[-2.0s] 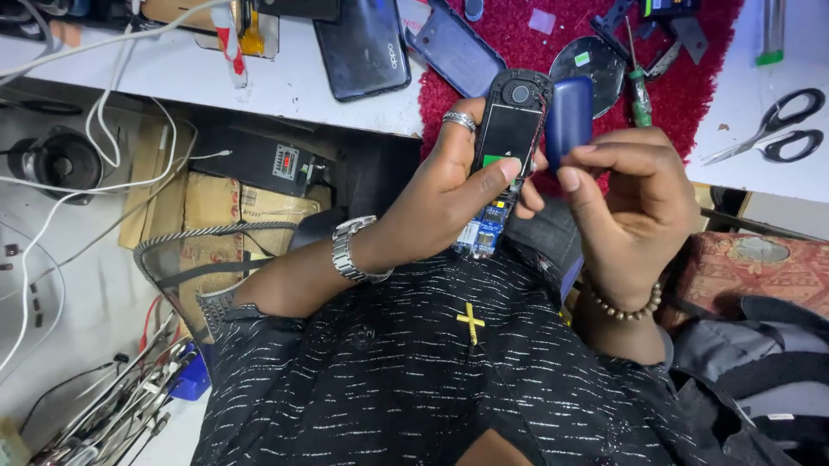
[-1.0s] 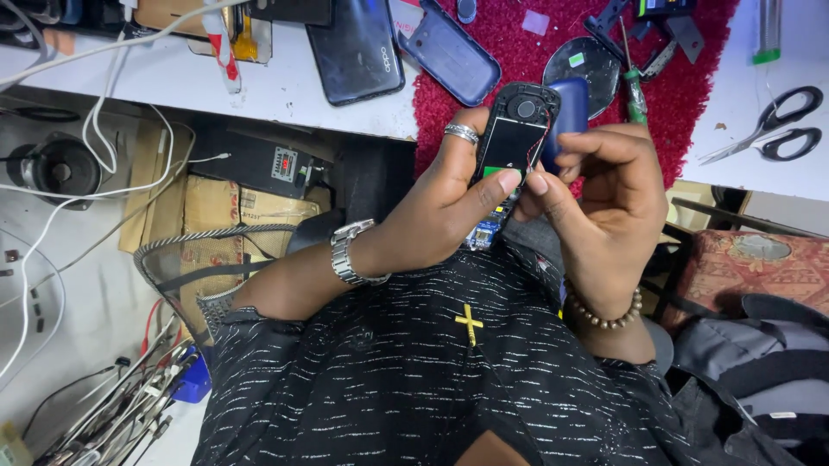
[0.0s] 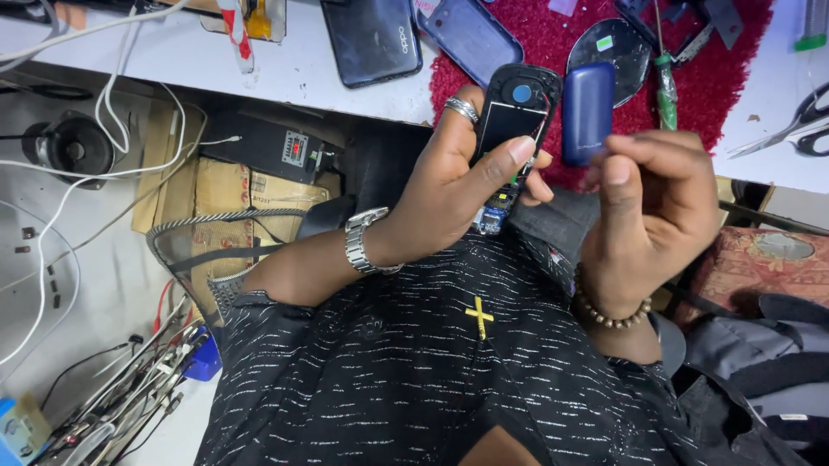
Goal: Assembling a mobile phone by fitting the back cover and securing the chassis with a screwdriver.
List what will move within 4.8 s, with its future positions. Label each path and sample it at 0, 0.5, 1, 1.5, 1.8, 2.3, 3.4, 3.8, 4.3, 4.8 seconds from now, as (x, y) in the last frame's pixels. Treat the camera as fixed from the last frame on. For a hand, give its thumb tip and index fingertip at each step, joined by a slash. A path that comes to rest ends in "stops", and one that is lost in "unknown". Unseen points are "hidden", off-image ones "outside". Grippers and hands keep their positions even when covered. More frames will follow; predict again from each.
opened black flip phone body: (512, 155) (513, 156) (512, 155) (512, 155) (514, 160) (514, 160) (495, 148) (494, 146) (492, 149) (495, 155)
left hand: (529, 149)/(528, 118) (526, 149)/(529, 120) (522, 146)/(530, 122) (521, 145)/(522, 125) (522, 157)/(526, 128) (525, 156)/(528, 131) (505, 138)/(495, 122) (503, 137)/(493, 119) (502, 142)/(492, 124) (503, 148)/(497, 125)
right hand: (621, 157)/(620, 148) (600, 187)/(605, 185) (588, 193)/(591, 181) (617, 187)/(623, 182) (622, 178)/(626, 174) (592, 165)/(599, 161) (625, 411)/(596, 441) (631, 407)/(594, 436) (632, 426)/(570, 434) (622, 429)/(593, 442)

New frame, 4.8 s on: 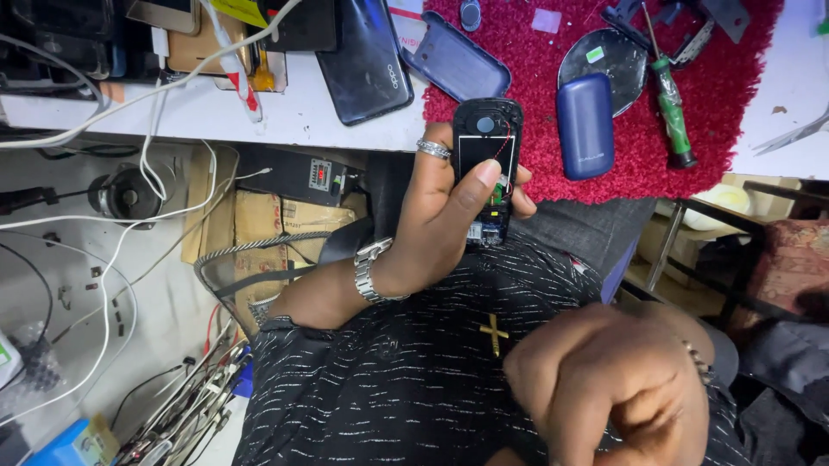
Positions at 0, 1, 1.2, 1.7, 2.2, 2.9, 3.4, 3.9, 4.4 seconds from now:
small piece of clear tape: hidden (512, 159) (511, 156) (512, 176) (508, 166) (502, 151) (503, 147) (504, 142) (497, 135)
left hand: (492, 168)/(488, 145) (496, 172)/(494, 152) (494, 174)/(489, 152) (494, 201)/(487, 158) (498, 206)/(495, 159) (490, 174)/(498, 142) (483, 177)/(485, 143) (489, 168)/(497, 137) (482, 166)/(492, 126)
right hand: (582, 465)/outside (521, 160)/(532, 165) (519, 160)/(531, 163) (518, 174)/(537, 189) (514, 179)/(560, 171) (523, 155)/(539, 125) (501, 147)/(541, 90) (580, 167)/(565, 93) (518, 200)/(522, 186)

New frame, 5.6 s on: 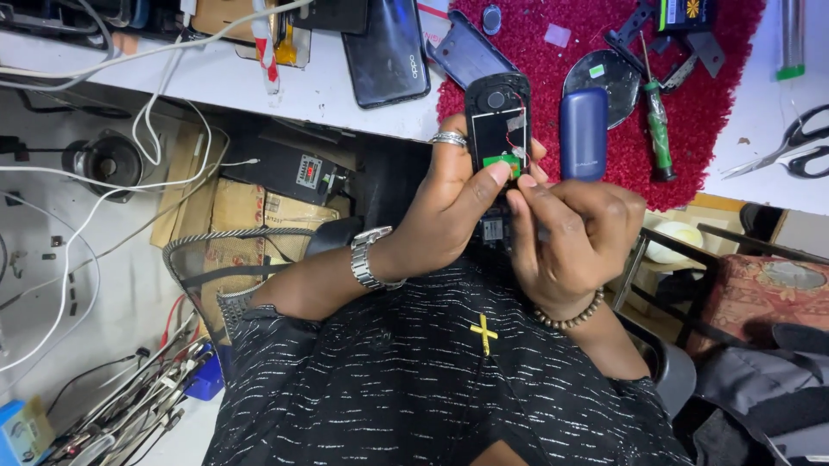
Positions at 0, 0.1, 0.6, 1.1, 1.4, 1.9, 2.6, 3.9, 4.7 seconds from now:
opened black flip phone body: (500, 166) (497, 164) (497, 162) (496, 161) (498, 163) (499, 161) (497, 162) (433, 181) (464, 201)
blue notched phone back cover: (469, 56) (469, 56) (469, 56) (469, 56) (469, 56) (469, 56) (469, 56) (461, 66) (624, 169)
small piece of clear tape: (516, 123) (512, 119) (515, 124) (513, 126) (510, 113) (512, 115) (508, 126) hidden (472, 156)
left hand: (504, 168)/(509, 126) (501, 168)/(500, 124) (503, 169)/(510, 134) (501, 171)/(506, 136) (501, 162)/(503, 122) (500, 162)/(505, 122) (500, 169)/(511, 144) (435, 174)/(429, 139) (430, 182)/(467, 164)
right hand: (517, 190)/(528, 181) (521, 197)/(529, 180) (529, 184)/(532, 163) (513, 177)/(516, 158) (576, 187)/(575, 154) (547, 190)/(544, 163) (529, 198)/(527, 162) (456, 97)/(504, 41) (637, 217)/(747, 141)

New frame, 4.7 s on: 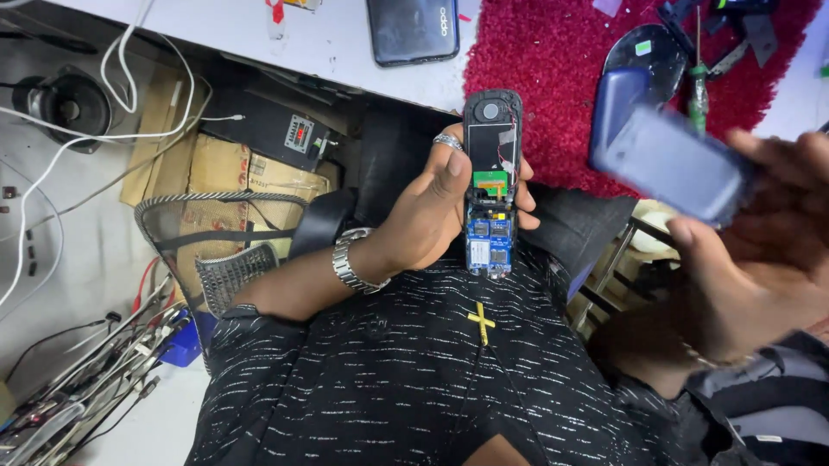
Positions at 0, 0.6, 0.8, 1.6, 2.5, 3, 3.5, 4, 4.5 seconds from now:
opened black flip phone body: (492, 185) (498, 172) (496, 162) (503, 162) (477, 173) (475, 175) (471, 174) (467, 155) (480, 158)
blue notched phone back cover: (679, 164) (533, 347) (531, 270) (505, 135) (468, 151) (479, 155) (457, 152) (532, 187) (552, 194)
small piece of clear tape: (506, 136) (513, 124) (504, 113) hidden hidden hidden hidden hidden hidden
left hand: (461, 162)/(496, 143) (462, 158)/(503, 136) (454, 158)/(497, 123) (464, 189)/(494, 115) (463, 238)/(480, 133) (460, 259)/(491, 133) (458, 241)/(507, 129) (430, 220)/(471, 125) (441, 224)/(484, 131)
right hand: (673, 215)/(815, 144) (546, 409)/(505, 295) (521, 320)/(535, 231) (489, 172)/(543, 131) (474, 195)/(510, 162) (485, 199)/(518, 168) (471, 209)/(513, 165) (503, 203)/(600, 183) (512, 208)/(610, 192)

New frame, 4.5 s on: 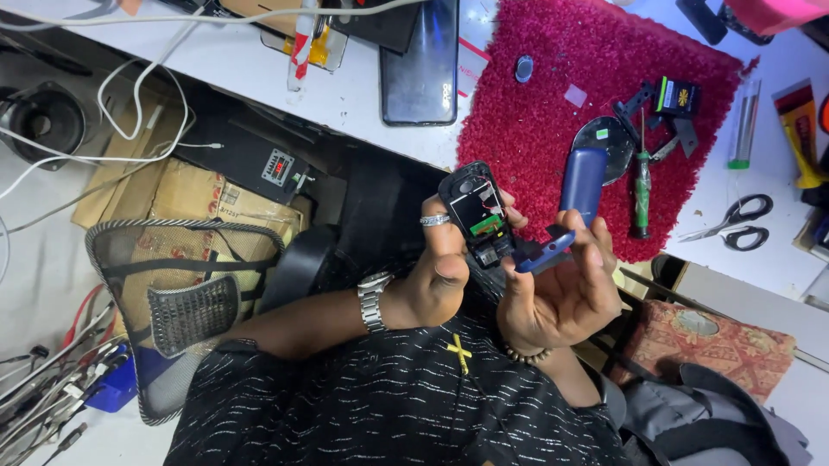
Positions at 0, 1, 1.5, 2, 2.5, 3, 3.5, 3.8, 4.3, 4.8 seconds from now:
opened black flip phone body: (482, 217) (483, 228) (456, 191) (468, 195) (470, 199) (474, 203) (480, 204) (468, 199) (472, 202) (492, 222)
blue notched phone back cover: (544, 254) (522, 228) (633, 223) (637, 254) (623, 260) (613, 263) (583, 279) (585, 304) (633, 150) (576, 118)
left hand: (449, 274)/(483, 193) (495, 258)/(480, 206) (384, 174)/(472, 152) (377, 147)/(472, 140) (376, 152)/(472, 138) (380, 154)/(476, 150) (391, 162)/(485, 152) (376, 166)/(476, 152) (386, 171)/(476, 156) (421, 204)/(497, 181)
right hand: (502, 261)/(587, 254) (476, 283)/(534, 240) (640, 261)/(655, 216) (645, 290)/(656, 240) (630, 299)/(652, 247) (626, 303)/(633, 247) (602, 307)/(630, 219) (641, 299)/(628, 279) (660, 178)/(673, 151) (561, 209)/(633, 194)

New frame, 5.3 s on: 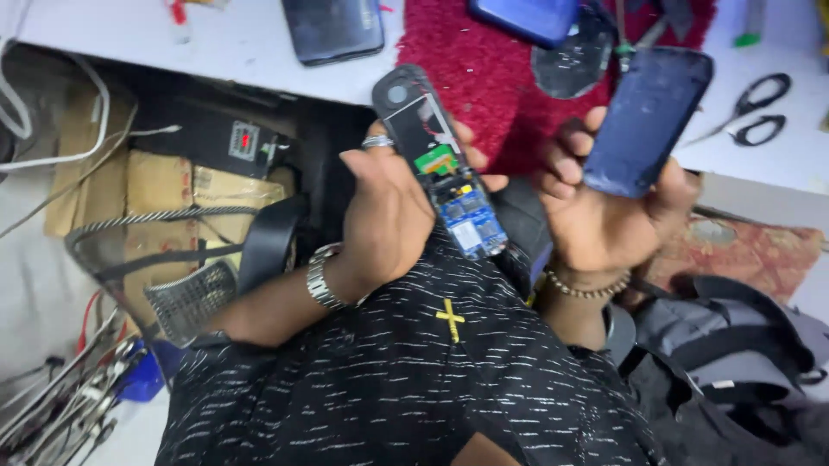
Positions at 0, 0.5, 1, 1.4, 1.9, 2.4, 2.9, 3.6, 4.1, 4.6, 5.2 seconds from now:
opened black flip phone body: (442, 164) (444, 169) (438, 163) (442, 166) (438, 167) (448, 171) (438, 183) (452, 184) (485, 222) (485, 227) (461, 196)
blue rounded phone lid cover: (646, 122) (642, 135) (608, 154) (546, 201) (542, 192) (456, 153) (444, 151) (446, 157) (481, 226) (484, 230) (446, 137)
left hand: (352, 157)/(443, 119) (355, 161)/(434, 112) (359, 166)/(419, 109) (370, 194)/(426, 120) (381, 209)/(445, 121) (410, 216)/(450, 168) (397, 233)/(446, 137) (451, 192)/(445, 140) (476, 237)/(482, 201) (467, 246)/(476, 204) (364, 167)/(444, 116)
right hand: (670, 171)/(595, 117) (663, 184)/(592, 132) (618, 209)/(557, 140) (509, 216)/(582, 174) (494, 219)/(579, 171) (443, 188)/(478, 151) (439, 186)/(464, 157) (452, 197)/(460, 165) (497, 252)/(531, 206) (477, 262)/(516, 194) (425, 197)/(486, 119)

